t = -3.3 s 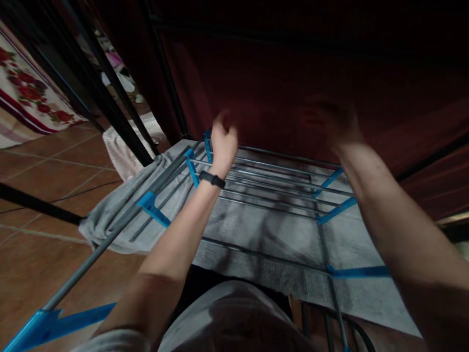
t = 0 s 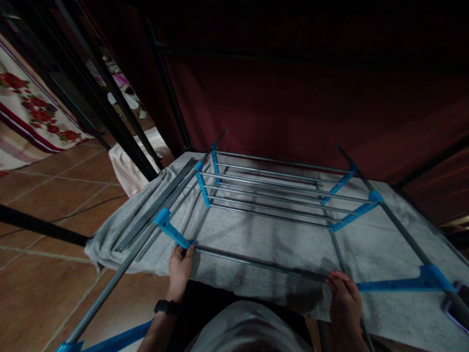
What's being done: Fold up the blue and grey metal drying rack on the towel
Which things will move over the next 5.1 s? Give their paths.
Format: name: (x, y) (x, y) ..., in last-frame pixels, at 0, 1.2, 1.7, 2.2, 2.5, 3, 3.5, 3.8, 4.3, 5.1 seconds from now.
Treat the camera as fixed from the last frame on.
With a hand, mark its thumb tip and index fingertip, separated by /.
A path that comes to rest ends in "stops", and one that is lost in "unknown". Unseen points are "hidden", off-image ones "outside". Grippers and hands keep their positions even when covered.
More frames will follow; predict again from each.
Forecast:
blue and grey metal drying rack: (270, 217) (268, 211) (268, 201) (268, 204) stops
left hand: (192, 246)/(192, 249) (194, 239)/(192, 235) (202, 225)/(200, 222) (203, 225)/(202, 222) (201, 233)/(200, 222) (201, 233)/(200, 225) (200, 234)/(199, 226) (202, 234)/(196, 221) (209, 266)/(216, 250) (147, 245)/(152, 237)
right hand: (334, 277)/(335, 275) (373, 271)/(373, 270) (363, 245)/(363, 247) unknown

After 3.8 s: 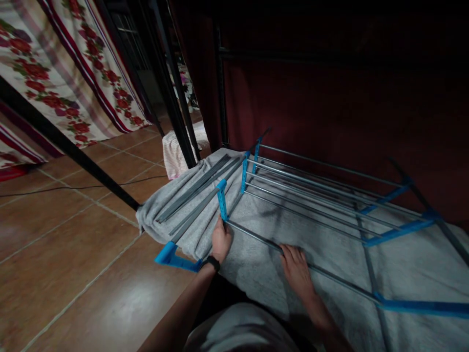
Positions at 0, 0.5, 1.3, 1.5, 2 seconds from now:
left hand: (226, 227)/(223, 213) (228, 259)/(237, 246) (181, 222)/(185, 217) (190, 217)/(194, 210) (188, 209)/(189, 204)
right hand: (285, 259)/(279, 249) (284, 278)/(274, 267) stops

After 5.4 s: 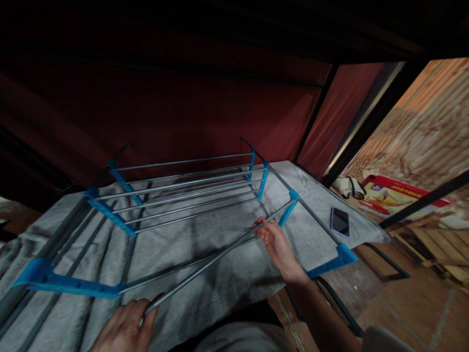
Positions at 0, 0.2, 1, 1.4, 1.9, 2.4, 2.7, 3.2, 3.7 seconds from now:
grey metal rod: (216, 257) (217, 255) (209, 239) (207, 234) (203, 236) (209, 233) stops
right hand: (265, 222)/(262, 225) (264, 220)/(263, 224) (244, 245)/(239, 247) (231, 240)/(222, 228) (230, 232)/(213, 228) stops

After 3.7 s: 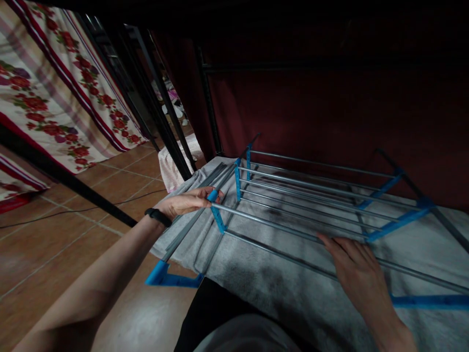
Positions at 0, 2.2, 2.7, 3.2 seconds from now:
blue and grey metal drying rack: (299, 223) (289, 216) (287, 215) (294, 215)
grey metal rod: (305, 235) (294, 230) (294, 229) (303, 229)
right hand: (338, 256)/(317, 235) (407, 304)/(416, 300) (450, 293)/outside (444, 288)/outside

